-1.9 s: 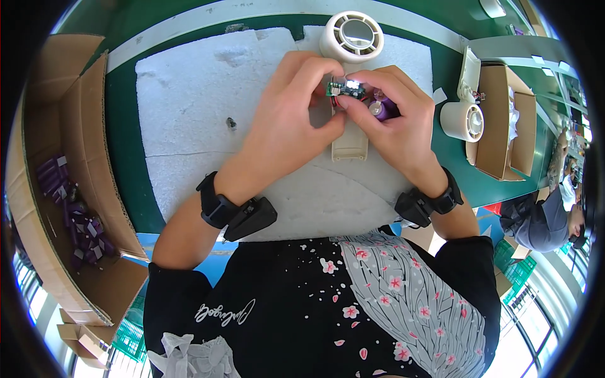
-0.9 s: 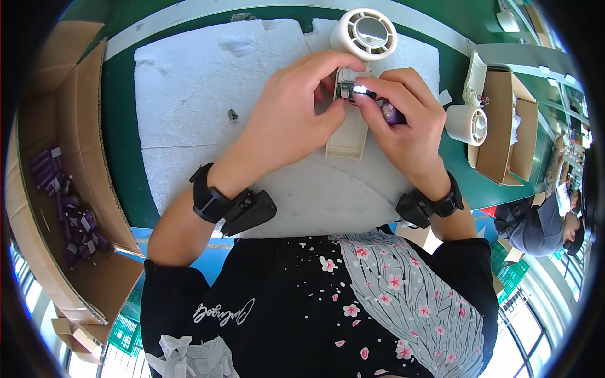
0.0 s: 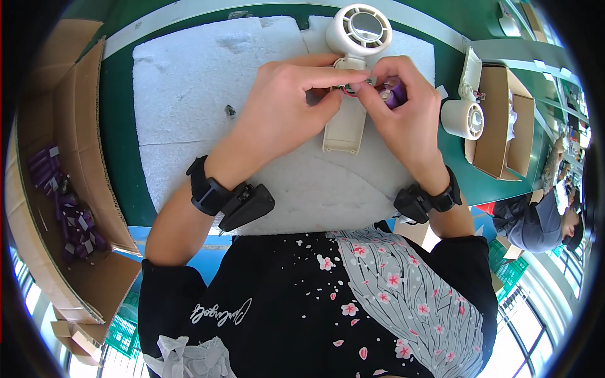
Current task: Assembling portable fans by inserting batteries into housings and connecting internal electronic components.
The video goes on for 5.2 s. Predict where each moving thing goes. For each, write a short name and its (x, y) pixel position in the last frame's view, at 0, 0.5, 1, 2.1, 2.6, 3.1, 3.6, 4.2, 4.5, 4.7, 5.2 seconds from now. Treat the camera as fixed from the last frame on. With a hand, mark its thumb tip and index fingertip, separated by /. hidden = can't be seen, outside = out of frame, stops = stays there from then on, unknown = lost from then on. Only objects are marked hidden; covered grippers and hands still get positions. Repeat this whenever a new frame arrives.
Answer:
white handheld fan housing: (352, 70) (348, 60) (355, 61) (339, 59) (330, 54) (331, 57) (328, 61) (333, 62) stops
purple battery pack: (393, 93) (393, 95) (387, 92) (376, 89) (378, 89) (382, 124) (370, 124) (337, 117) (339, 113) (339, 110) (336, 108)
small green circuit board: (352, 87) (345, 82) (348, 75) (339, 73) (330, 69) (331, 69) (338, 73) (339, 76) (336, 76) stops
small white backing paper: hidden hidden hidden (386, 86) (448, 18) hidden hidden hidden hidden hidden hidden
left hand: (334, 95)/(362, 76) (327, 87)/(355, 69) (339, 84)/(361, 70) (325, 82)/(347, 65) (317, 80)/(337, 59) (322, 81)/(339, 57) (325, 85)/(340, 63) (319, 85)/(346, 65) (322, 94)/(347, 65) (323, 104)/(346, 63) (323, 106)/(341, 64)
right hand: (359, 87)/(370, 69) (395, 101)/(385, 77) (402, 98)/(403, 88) (393, 105)/(395, 100) (440, 47)/(446, 41) (379, 129)/(355, 76) (381, 168)/(360, 77) (341, 150)/(339, 104) (340, 144)/(344, 112) (335, 140)/(340, 94) (331, 145)/(333, 92)

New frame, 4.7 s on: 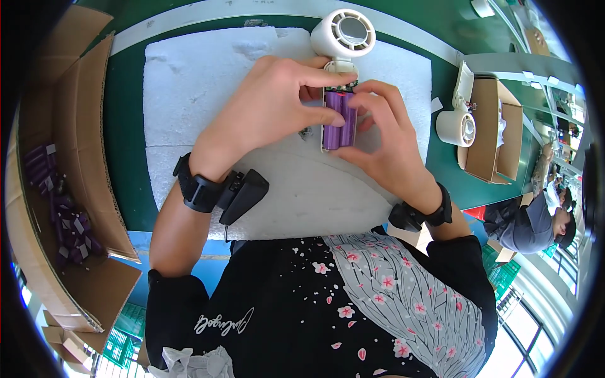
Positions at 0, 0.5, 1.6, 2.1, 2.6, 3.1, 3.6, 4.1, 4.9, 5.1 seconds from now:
white handheld fan housing: (340, 72) (336, 74) hidden outside outside outside outside hidden hidden hidden
purple battery pack: (339, 121) (335, 119) hidden outside outside outside outside hidden hidden hidden
white handheld fan housing: hidden hidden outside (330, 32) (346, 90) (346, 98) (343, 100) (355, 87) stops
purple battery pack: hidden hidden hidden hidden hidden hidden (411, 85) (368, 124) (361, 138) (377, 135)
small green circuit board: hidden hidden hidden hidden (328, 118) (328, 118) (322, 119) (328, 109) (336, 97) (332, 111)
left hand: (331, 114)/(353, 76) (329, 117)/(347, 78) (342, 56)/(345, 54) (203, 16)/outside (92, 179)/(72, 192) (85, 197)/(79, 198) (328, 134)/(336, 92) (330, 121)/(333, 101) (313, 125)/(333, 120) (325, 126)/(341, 114)

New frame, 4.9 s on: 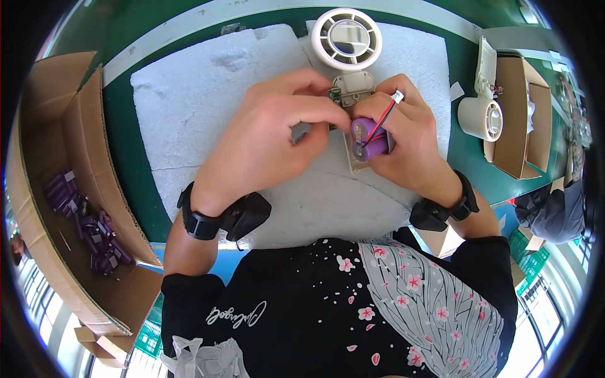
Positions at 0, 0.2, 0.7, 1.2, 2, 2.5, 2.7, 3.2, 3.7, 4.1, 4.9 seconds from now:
purple battery pack: (370, 139) (386, 135) (403, 133) (407, 127) (396, 127) (398, 131) (397, 131) (395, 132) (397, 121) (400, 111) (399, 110)
small green circuit board: (336, 95) (332, 113) hidden hidden (326, 94) (328, 91) (328, 92) (334, 94) (347, 87) (350, 83) (352, 85)
left hand: (315, 129)/(334, 123) (327, 130)/(342, 116) (340, 114)/(341, 111) (337, 105)/(346, 102) (321, 121)/(336, 84) (324, 118)/(331, 83) (323, 117)/(332, 84) (324, 118)/(339, 83) (325, 104)/(351, 68) (329, 101)/(343, 74) (332, 106)/(344, 73)
right hand: (361, 131)/(356, 116) (364, 129)/(361, 116) (366, 139)/(368, 108) (364, 118)/(360, 102) (357, 118)/(353, 109) (358, 118)/(355, 108) (358, 118)/(354, 107) (358, 118)/(353, 109) (355, 100)/(359, 73) (356, 95)/(362, 66) (357, 93)/(359, 72)

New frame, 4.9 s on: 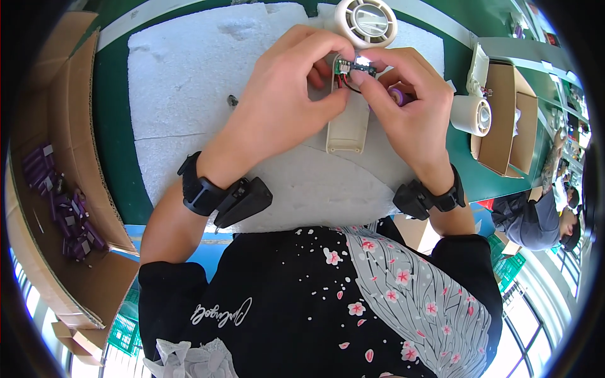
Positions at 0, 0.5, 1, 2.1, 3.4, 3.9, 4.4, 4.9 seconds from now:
white handheld fan housing: (355, 68) (354, 69) (354, 70) (354, 66) (345, 56) (347, 55) (345, 47) (340, 47)
purple battery pack: (399, 96) (404, 102) (400, 101) (389, 104) (380, 90) (382, 88) (375, 78) (372, 78)
small green circuit board: (355, 68) (357, 77) (355, 77) (341, 86) (340, 68) (342, 65) (338, 59) (336, 57)
small white backing paper: hidden hidden hidden hidden (394, 84) (394, 84) (386, 75) (384, 72)
left hand: (333, 86)/(350, 55) (333, 96)/(353, 64) (335, 90)/(349, 64) (331, 91)/(359, 76) (333, 79)/(354, 63) (332, 73)/(352, 58) (333, 69)/(353, 54) (326, 67)/(346, 49)
right hand: (359, 77)/(364, 57) (365, 84)/(367, 71) (362, 81)/(364, 67) (363, 94)/(375, 81) (403, 104)/(405, 97) (401, 101)/(405, 96) (396, 93)/(406, 97) (396, 88)/(401, 90)

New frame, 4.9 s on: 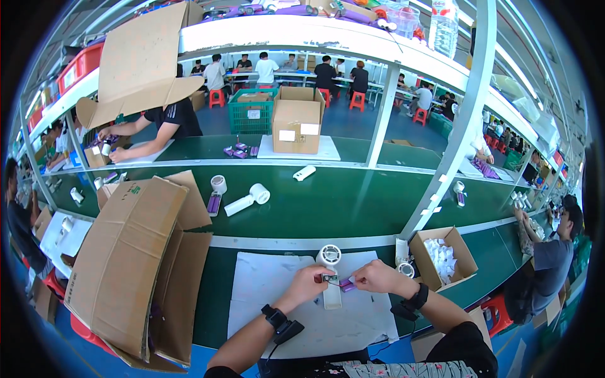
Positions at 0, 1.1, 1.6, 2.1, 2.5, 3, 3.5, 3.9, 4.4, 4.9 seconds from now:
white handheld fan housing: (330, 272) (315, 275) (314, 275) (319, 282) (316, 286) (317, 287) (319, 287) (321, 284) (331, 284) (374, 200)
purple battery pack: (348, 283) (351, 288) (349, 284) (339, 288) (334, 285) (332, 285) (333, 284) (331, 285) (331, 292) (379, 223)
white handheld fan housing: (249, 199) (249, 199) (249, 199) (249, 199) (249, 199) (249, 199) (249, 199) (249, 199) (249, 199) (295, 205)
left hand: (325, 283)/(333, 273) (318, 282)/(323, 271) (322, 283)/(323, 272) (322, 282)/(327, 277) (318, 285)/(327, 274) (319, 285)/(327, 274) (324, 293)/(328, 276) (323, 293)/(326, 275) (326, 290)/(331, 270) (329, 269)/(327, 256)
right hand: (360, 284)/(364, 284) (346, 294)/(331, 279) (350, 301)/(329, 277) (339, 311)/(329, 282) (335, 313)/(329, 287) (335, 311)/(335, 295) (336, 309)/(337, 292) (334, 308)/(327, 279) (337, 309)/(330, 282) (314, 210)/(305, 196)

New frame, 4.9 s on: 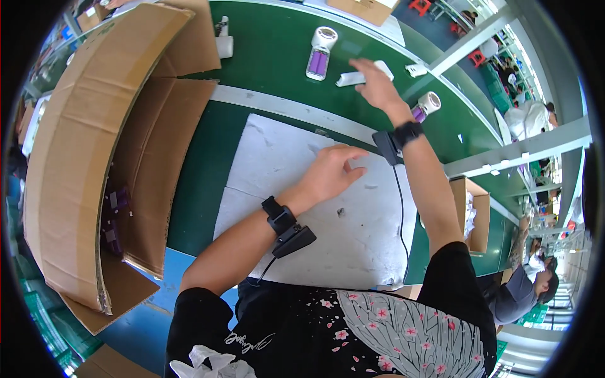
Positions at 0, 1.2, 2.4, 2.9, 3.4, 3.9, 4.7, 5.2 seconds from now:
white handheld fan housing: (365, 76) (363, 192) (372, 194) stops
purple battery pack: hidden hidden (377, 219) (381, 219) (396, 208) (383, 214) stops
small green circuit board: hidden (342, 188) (351, 202) (357, 204) (351, 198) (351, 198) (351, 197) (357, 197)
left hand: (362, 173)/(365, 155) (122, 191)/(113, 183) (353, 209)/(360, 197) (347, 201)/(360, 200) (355, 211)/(358, 205) (364, 201)/(358, 200) (349, 211)/(360, 197) (352, 208)/(362, 194)
right hand: (360, 88)/(355, 67) (369, 205)/(362, 203) (363, 209)/(371, 205) (365, 216)/(369, 208) (378, 201)/(373, 188) (366, 205)/(367, 196) (362, 211)/(363, 207) (364, 208)/(365, 207)

